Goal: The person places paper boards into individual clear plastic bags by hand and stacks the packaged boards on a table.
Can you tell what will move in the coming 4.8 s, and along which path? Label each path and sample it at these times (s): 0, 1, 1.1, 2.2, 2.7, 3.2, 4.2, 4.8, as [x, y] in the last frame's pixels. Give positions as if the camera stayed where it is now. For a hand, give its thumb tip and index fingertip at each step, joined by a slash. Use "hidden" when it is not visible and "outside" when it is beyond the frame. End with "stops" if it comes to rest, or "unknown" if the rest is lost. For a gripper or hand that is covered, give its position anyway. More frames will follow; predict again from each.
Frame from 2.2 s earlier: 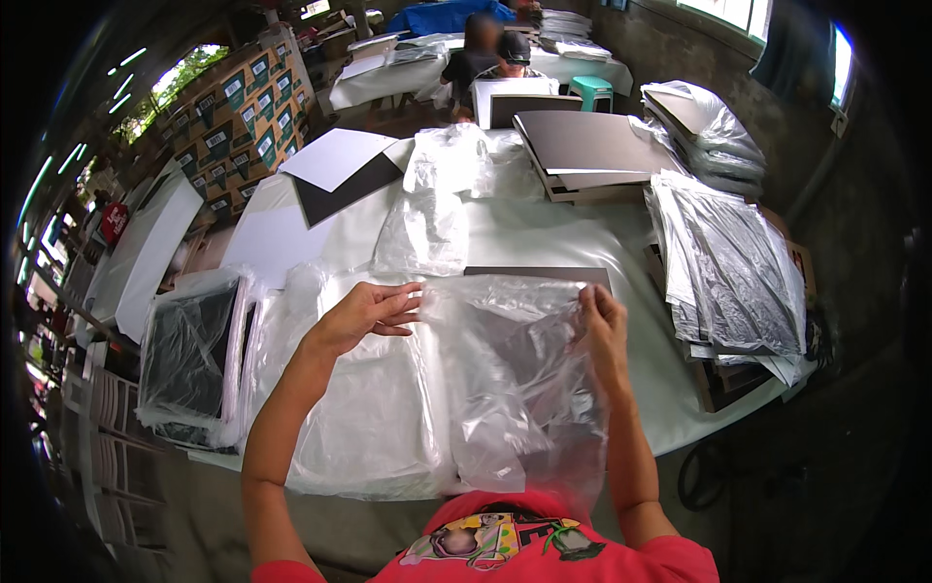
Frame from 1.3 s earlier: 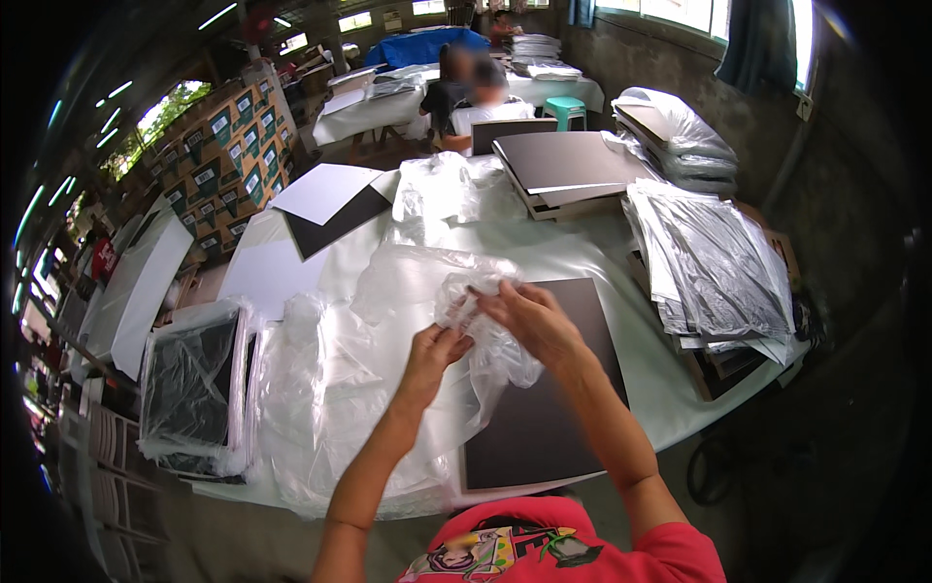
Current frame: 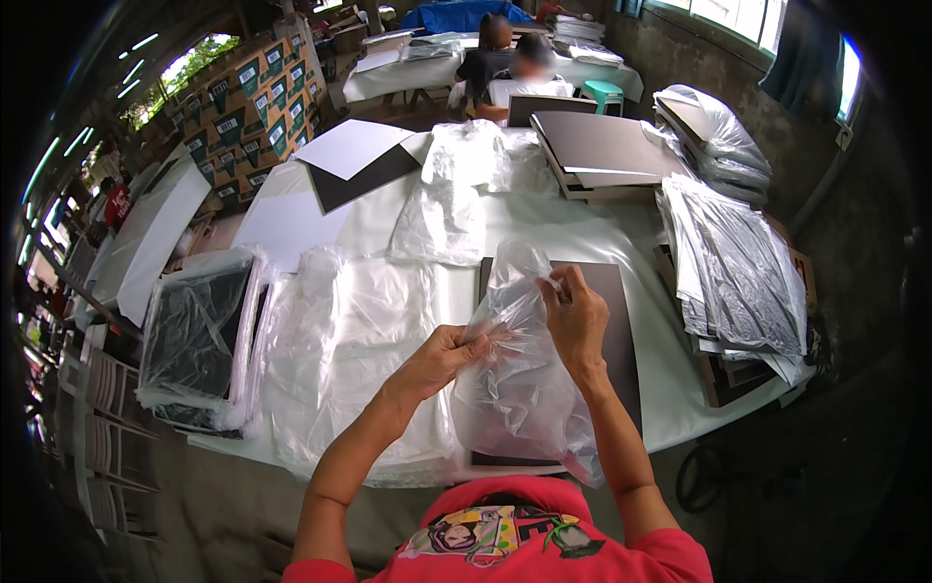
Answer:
clear plastic bag: [521, 372] [524, 423] [524, 424] [516, 424] [519, 431] [517, 434] [546, 385] [620, 352]
left hand: [485, 335]/[503, 320] [494, 344]/[487, 292] [494, 345]/[484, 291] [468, 369]/[455, 301] [477, 357]/[457, 288] [483, 361]/[473, 300] [381, 360]/[407, 360] [457, 335]/[488, 304]
right hand: [545, 284]/[558, 284] [520, 355]/[514, 349] [520, 355]/[514, 349] [495, 362]/[495, 336] [496, 377]/[490, 361] [493, 384]/[490, 373] [597, 340]/[569, 325] [714, 281]/[689, 255]

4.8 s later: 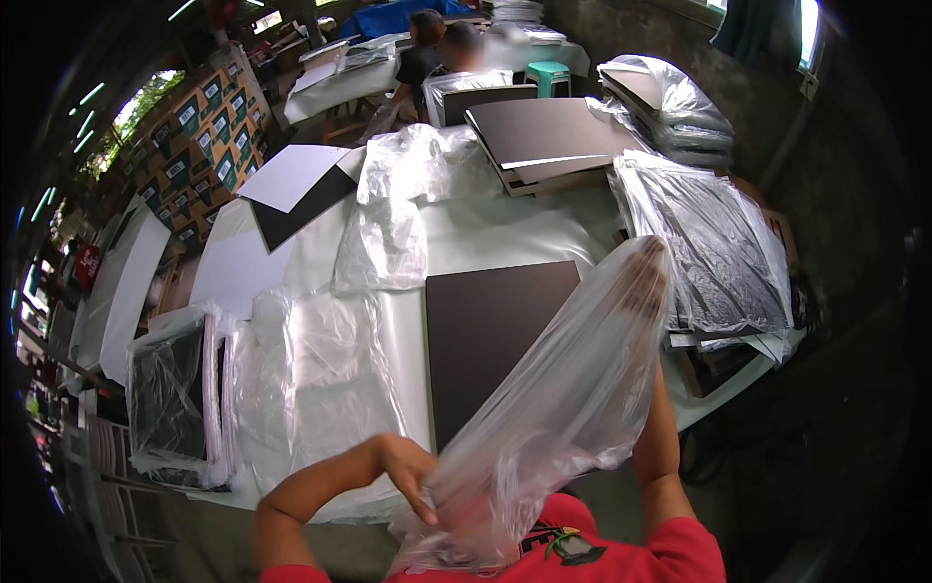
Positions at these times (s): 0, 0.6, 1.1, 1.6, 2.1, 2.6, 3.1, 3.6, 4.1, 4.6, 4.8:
clear plastic bag: [553, 401] [449, 341] [405, 387] [489, 324] [496, 306] [515, 281] [502, 294] [515, 313] [530, 358] [573, 357] [540, 389]
black and white paper board: [513, 364] [513, 364] [513, 364] [513, 364] [512, 361] [517, 346] [504, 355] [511, 365] [526, 385] [563, 386] [540, 393]
left hand: [363, 410]/[388, 375] [251, 314]/[229, 289] [233, 319]/[248, 273] [378, 339]/[386, 310] [401, 310]/[398, 277] [424, 262]/[436, 252] [411, 330]/[434, 331] [418, 376]/[439, 375] [413, 479]/[423, 478] [462, 369]/[462, 341] [422, 466]/[421, 436]
right hand: [673, 286]/[640, 259] [557, 343]/[528, 332] [551, 413]/[525, 408] [578, 316]/[567, 303] [582, 276]/[582, 259] [606, 264]/[602, 259] [593, 276]/[593, 262] [609, 317]/[610, 311] [630, 463]/[626, 448] [660, 460]/[656, 461] [630, 506]/[630, 504]

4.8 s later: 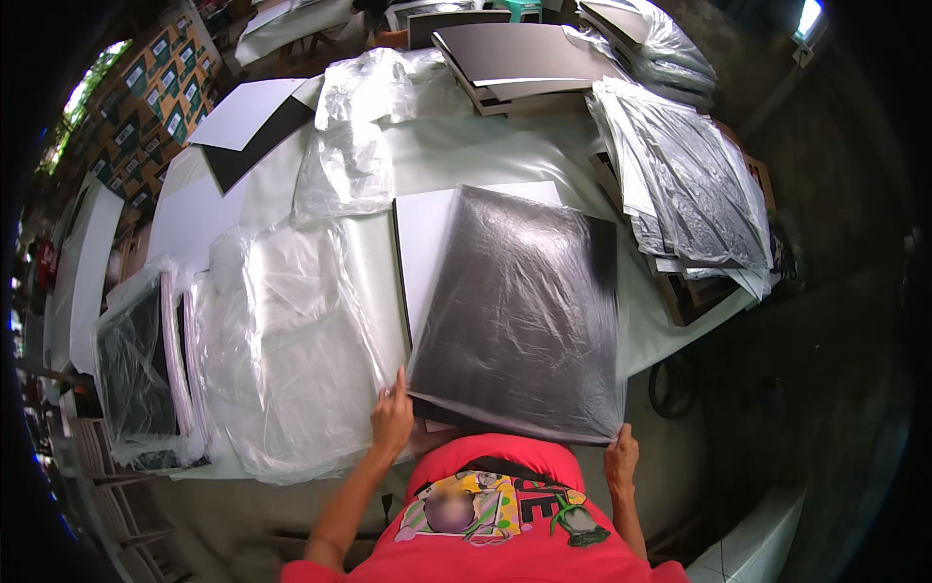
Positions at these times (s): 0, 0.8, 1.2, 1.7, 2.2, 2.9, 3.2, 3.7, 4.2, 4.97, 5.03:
clear plastic bag: [521, 313] [535, 315] [559, 283] [700, 145] [671, 153] [652, 144] [761, 220] stops
black and white paper board: [521, 318] [535, 315] [559, 283] [702, 147] [674, 155] [653, 145] [761, 220] stops
clear plastic bag: hidden hidden [298, 332] [298, 332] [298, 332] [290, 317] [236, 289] [70, 276] [192, 364] [111, 426] [127, 469]
left hand: [404, 404]/[399, 371] [423, 401]/[413, 372] [515, 402]/[525, 356] [258, 294]/[219, 300] [249, 256]/[222, 260] [249, 257]/[241, 268] [195, 254]/[207, 257] [45, 233]/[54, 219] [163, 319]/[176, 286] unknown
right hand: [621, 437]/[620, 434] [638, 450]/[642, 452] [539, 389]/[548, 353] [780, 260]/[785, 262] [740, 243]/[753, 245] [732, 199]/[757, 196] [637, 154]/[640, 141] [213, 300]/[177, 274] [202, 307]/[197, 278] [304, 310]/[297, 306] [325, 289]/[321, 284]

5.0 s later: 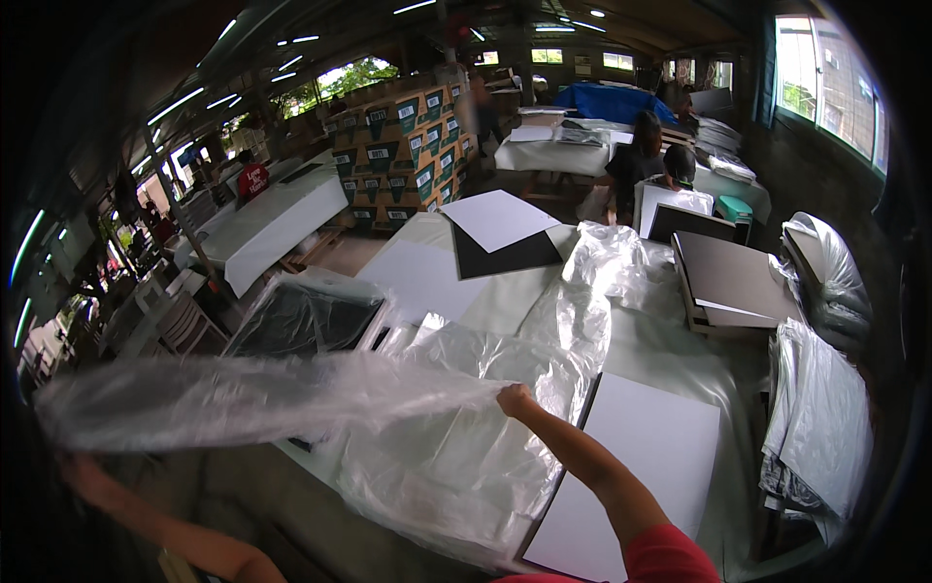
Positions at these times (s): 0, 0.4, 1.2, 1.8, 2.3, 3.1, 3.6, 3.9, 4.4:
clear plastic bag: [269, 401] [472, 450] [413, 456] [483, 462] [482, 483] [517, 525] [525, 518] [552, 533] [638, 539]
left hand: [105, 389]/[97, 380] [260, 433]/[253, 386] [395, 391]/[401, 316] [505, 368]/[508, 322] [514, 407]/[530, 385] [558, 434]/[580, 432] [560, 434]/[569, 375] [504, 460]/[552, 473] outside
right hand: [510, 408]/[508, 403] [569, 352]/[571, 347] [471, 402]/[468, 388] [564, 402]/[548, 400] [560, 425]/[583, 394] [574, 464]/[564, 460] [611, 487]/[620, 482] [619, 544]/[621, 540] [740, 444]/[725, 432]

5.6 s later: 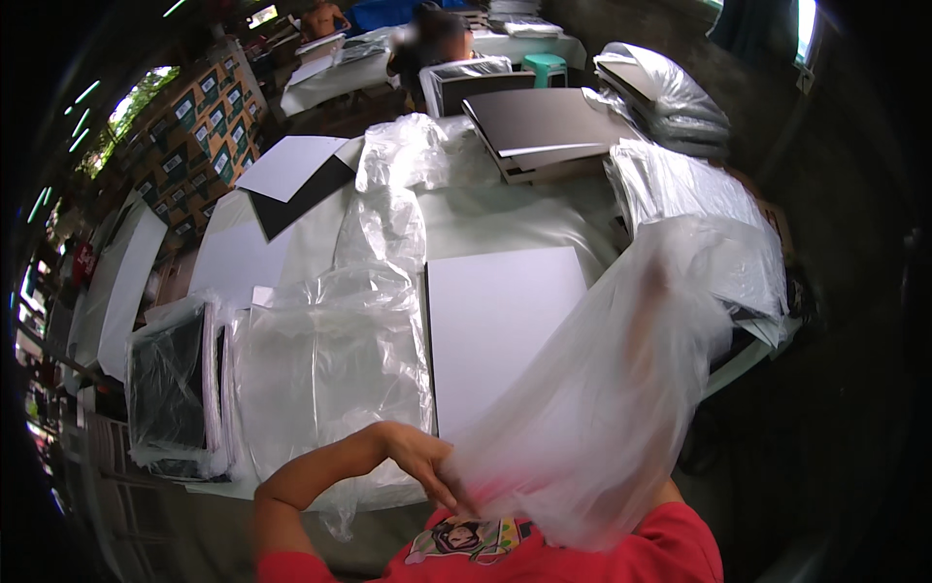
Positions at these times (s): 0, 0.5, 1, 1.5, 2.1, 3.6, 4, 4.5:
clear plastic bag: [612, 394] [423, 346] [523, 325] [510, 302] [497, 276] [496, 237] [497, 232] [516, 264]
black and white paper board: [513, 350] [513, 350] [513, 350] [513, 350] [511, 354] [509, 324] [506, 319] [517, 329]
left hand: [427, 507]/[484, 498] [382, 389]/[425, 330] [404, 350]/[445, 308] [423, 320]/[432, 292] [417, 293]/[420, 265] [413, 255]/[427, 257] [411, 240]/[432, 240] [420, 326]/[438, 323]
right hand: [627, 291]/[610, 281] [565, 335]/[556, 329] [622, 317]/[610, 310] [596, 298]/[592, 281] [579, 273]/[575, 243] [598, 224]/[594, 221] [605, 235]/[599, 234] [616, 269]/[614, 272]

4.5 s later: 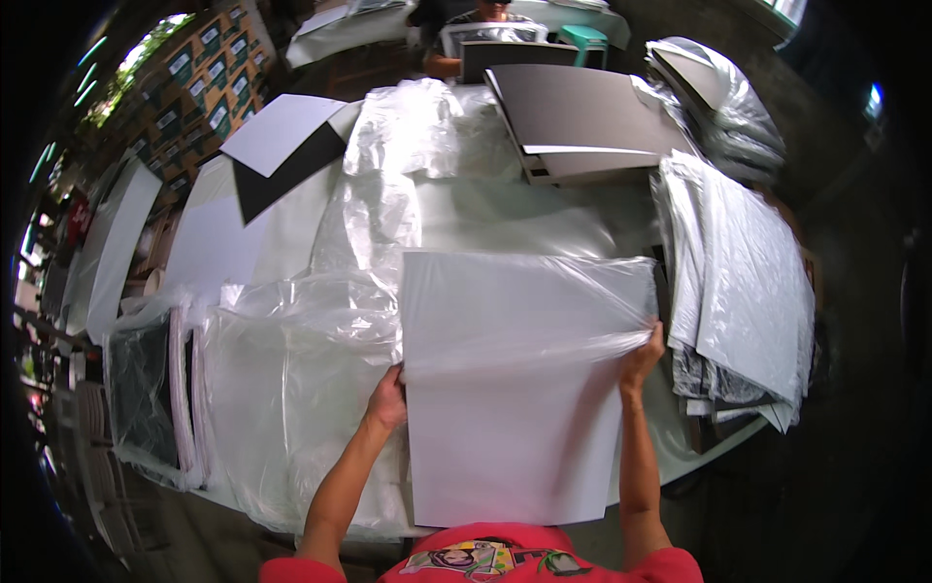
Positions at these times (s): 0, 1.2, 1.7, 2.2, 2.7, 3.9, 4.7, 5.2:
clear plastic bag: [527, 313] [428, 454] [771, 220] [748, 270] [777, 337] stops
black and white paper board: [517, 386] [436, 439] [768, 225] [744, 275] [776, 338] stops
clear plastic bag: hidden [286, 459] [286, 459] [332, 421] [434, 492] [389, 542] [396, 538] [358, 484]
left hand: [403, 362]/[425, 357] [399, 555]/[438, 563] [352, 486]/[317, 447] [273, 368]/[302, 353] [374, 382]/[404, 371] [293, 445]/[341, 375] [330, 437]/[358, 410] [193, 336]/[207, 329]
right hand: [647, 324]/[645, 325] [518, 498]/[497, 482] [785, 393]/[797, 371] [772, 356]/[779, 352] [446, 408]/[453, 394] [410, 422]/[432, 427] [425, 446]/[438, 431] [519, 401]/[522, 372]

